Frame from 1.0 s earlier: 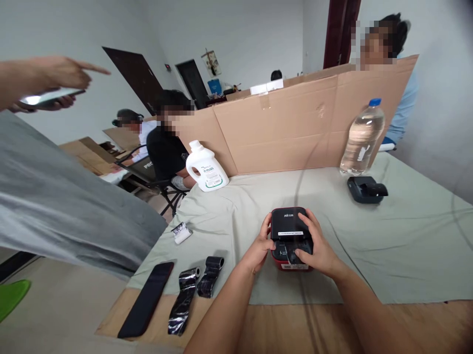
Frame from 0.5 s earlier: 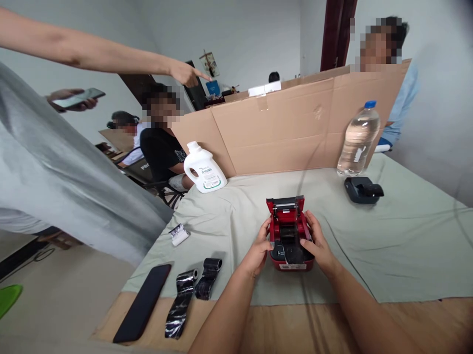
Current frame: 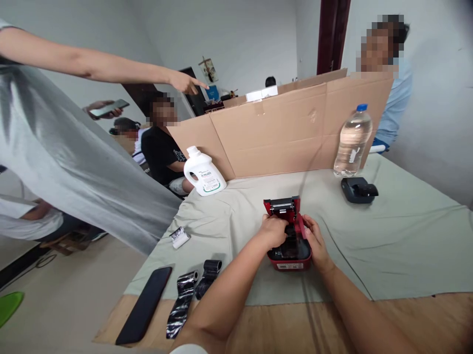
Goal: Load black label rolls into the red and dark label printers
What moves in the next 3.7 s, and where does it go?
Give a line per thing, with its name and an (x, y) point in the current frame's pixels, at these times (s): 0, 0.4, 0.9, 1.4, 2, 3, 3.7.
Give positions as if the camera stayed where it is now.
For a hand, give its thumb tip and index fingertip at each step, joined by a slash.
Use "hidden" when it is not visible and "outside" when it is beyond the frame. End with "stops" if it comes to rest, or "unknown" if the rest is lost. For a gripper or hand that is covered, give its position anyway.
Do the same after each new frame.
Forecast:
black label roll: (289, 235) (289, 231) (232, 267) (212, 294) (215, 282) stops
black label roll: (183, 297) (183, 297) (183, 297) (183, 297) (182, 299) (289, 238) (287, 240)
left hand: (286, 235)/(289, 229) (287, 236)/(290, 225) (240, 251)/(243, 244) (220, 278)/(231, 265) (180, 289)/(192, 277) (288, 239)/(290, 231) (271, 214)/(268, 201)
right hand: (306, 229)/(305, 217) (305, 228)/(303, 218) (306, 227)/(303, 220) (306, 228)/(302, 221) (305, 227)/(302, 220) (308, 227)/(304, 219) (300, 241)/(292, 245)

